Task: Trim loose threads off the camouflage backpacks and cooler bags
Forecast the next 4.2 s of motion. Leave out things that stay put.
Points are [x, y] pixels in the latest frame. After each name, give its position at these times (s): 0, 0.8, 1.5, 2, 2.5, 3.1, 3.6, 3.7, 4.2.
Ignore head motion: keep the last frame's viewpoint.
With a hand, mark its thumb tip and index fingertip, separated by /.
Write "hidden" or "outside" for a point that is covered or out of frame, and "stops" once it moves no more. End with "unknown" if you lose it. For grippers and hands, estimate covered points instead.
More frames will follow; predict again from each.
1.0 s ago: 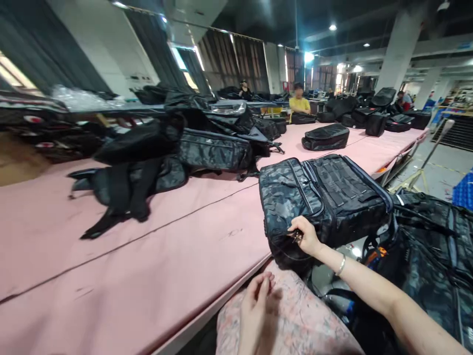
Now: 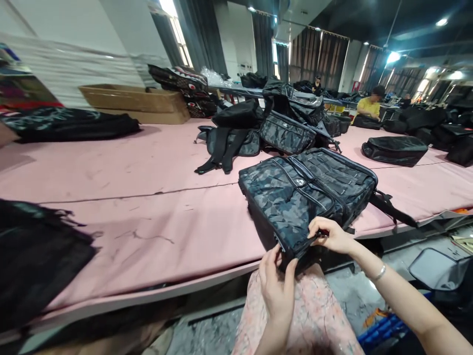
camouflage backpack: [307, 199] [299, 204] [295, 207] [295, 209] [302, 210] [323, 210] [327, 208] [325, 208] [325, 204]
red-handled thread snips: [318, 237] [335, 227] [329, 227] [327, 227] [317, 245] [389, 242] [389, 239] [393, 237] [400, 235]
left hand: [291, 263]/[278, 248] [281, 256]/[281, 259] [278, 261]/[279, 265] [264, 263]/[266, 267] [100, 348]/[108, 353] [263, 216]/[265, 215] [278, 198]/[276, 202] [276, 206]/[274, 212] [281, 198]/[279, 200]
right hand: [309, 244]/[312, 240] [306, 246]/[305, 243] [305, 248]/[304, 253] [301, 249]/[301, 253] [321, 241]/[310, 241] [380, 240]/[379, 236] [381, 236]/[380, 234] [383, 232]/[383, 230] [386, 216]/[381, 208]

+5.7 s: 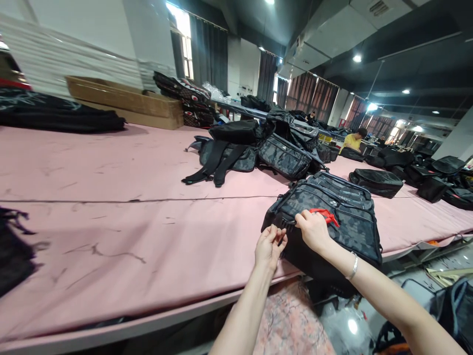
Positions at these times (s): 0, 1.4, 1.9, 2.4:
camouflage backpack: [329, 227] [335, 217] [295, 227] [255, 237]
red-handled thread snips: [322, 215] [299, 330] [295, 337] [290, 350]
left hand: [278, 226]/[274, 233] [334, 237]/[332, 226] unknown
right hand: [299, 222]/[299, 223] [285, 341]/[285, 330] [286, 342]/[285, 347] outside

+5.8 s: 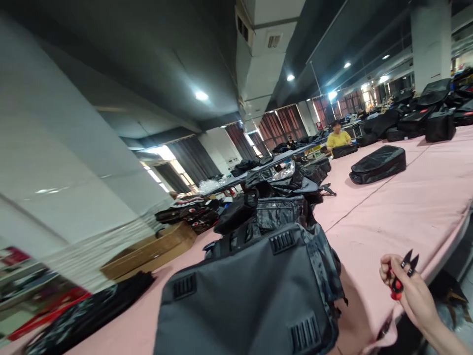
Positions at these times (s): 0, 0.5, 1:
red-handled thread snips: [402, 275] [393, 291] [386, 303]

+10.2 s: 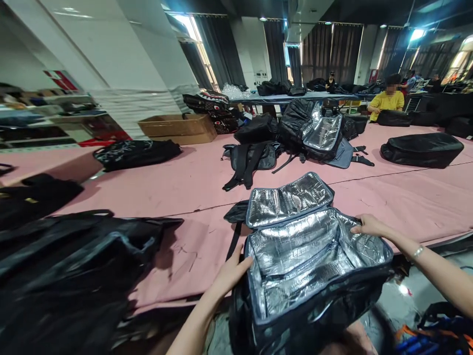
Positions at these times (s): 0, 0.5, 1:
foil-lined camouflage cooler bag: [310, 271] [293, 215] [307, 277]
red-handled thread snips: [358, 221] [428, 178] [372, 252]
left hand: [253, 261]/[253, 247] [196, 235]/[175, 196] [250, 272]/[247, 250]
right hand: [353, 229]/[354, 228] [403, 173]/[398, 165] [365, 249]/[364, 244]

